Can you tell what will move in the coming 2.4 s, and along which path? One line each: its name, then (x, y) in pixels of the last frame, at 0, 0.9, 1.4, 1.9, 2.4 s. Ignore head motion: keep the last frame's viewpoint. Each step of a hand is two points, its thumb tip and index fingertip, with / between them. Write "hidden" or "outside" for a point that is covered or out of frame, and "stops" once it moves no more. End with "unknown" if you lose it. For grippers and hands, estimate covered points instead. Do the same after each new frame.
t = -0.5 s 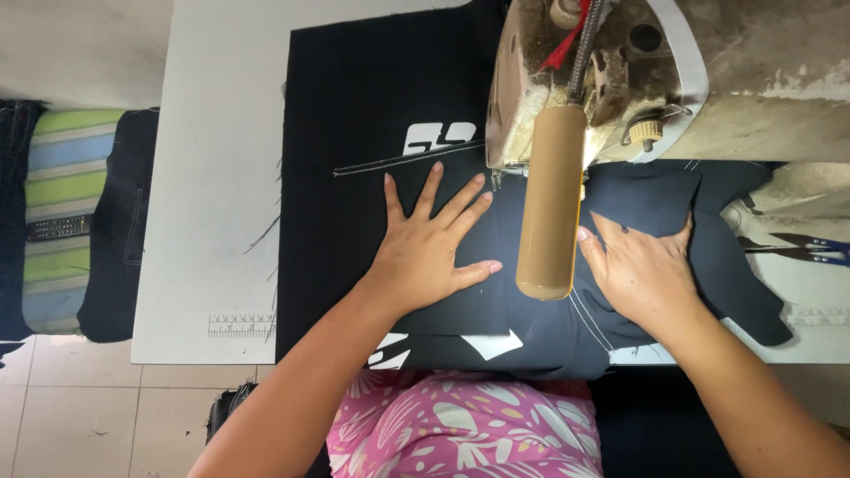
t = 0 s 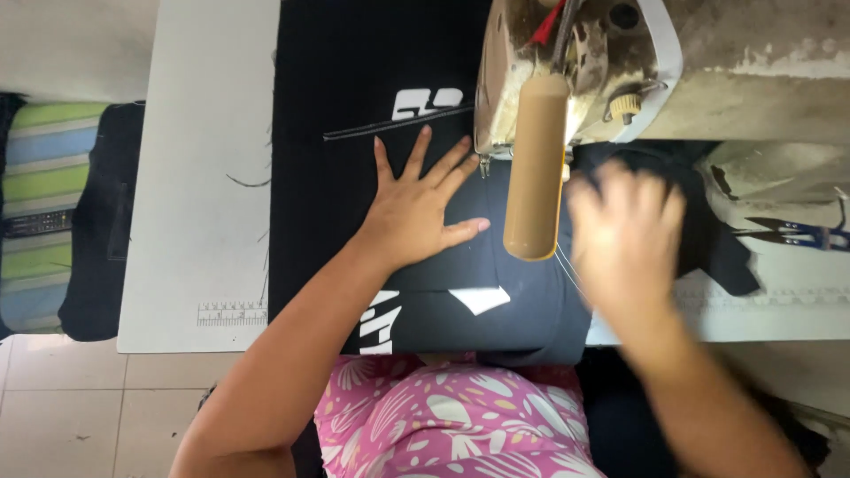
black garment with white print: (445, 193) (448, 194) (444, 210) (436, 212) (439, 203)
tan sewing machine lamp: (537, 167) (537, 167) (537, 167) (514, 171) (527, 154)
left hand: (482, 226)/(475, 159) (484, 220)/(475, 159) (485, 196)/(435, 104) (449, 179)/(471, 136) (458, 276)/(464, 261)
right hand: (577, 199)/(575, 186) (484, 265)/(491, 262) (534, 285)/(484, 275) (530, 270)/(480, 267) (490, 274)/(485, 268)

